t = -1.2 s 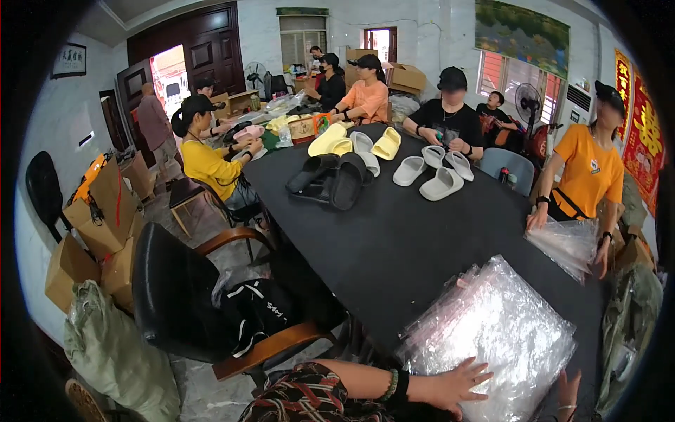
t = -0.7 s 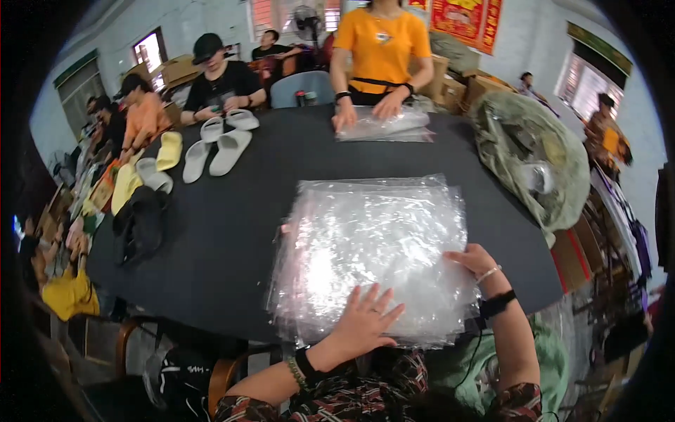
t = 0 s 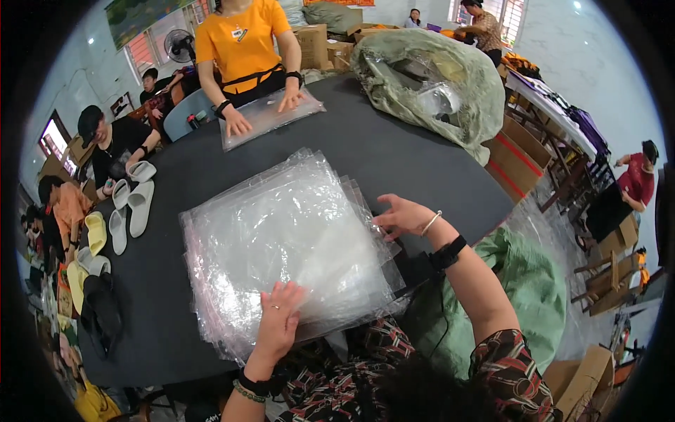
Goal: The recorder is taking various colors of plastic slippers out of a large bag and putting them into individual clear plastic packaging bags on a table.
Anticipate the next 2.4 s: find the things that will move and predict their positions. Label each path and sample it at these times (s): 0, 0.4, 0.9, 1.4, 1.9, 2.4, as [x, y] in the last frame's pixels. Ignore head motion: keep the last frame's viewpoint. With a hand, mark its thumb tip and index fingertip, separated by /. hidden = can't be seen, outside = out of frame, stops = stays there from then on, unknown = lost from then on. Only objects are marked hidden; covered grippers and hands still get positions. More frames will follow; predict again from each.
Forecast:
bunch of clear plastic bags: [297, 258] [306, 260] [307, 256] [301, 249] [287, 251] [268, 257]
left hand: [299, 313]/[303, 291] [278, 306]/[278, 289] [261, 303]/[269, 306] [263, 306]/[273, 305] [325, 311]/[326, 285] [330, 316]/[311, 283]
right hand: [374, 209]/[375, 205] [379, 230]/[387, 233] [360, 214]/[353, 229] [341, 188]/[343, 182] [366, 196]/[369, 179] [350, 296]/[327, 253]

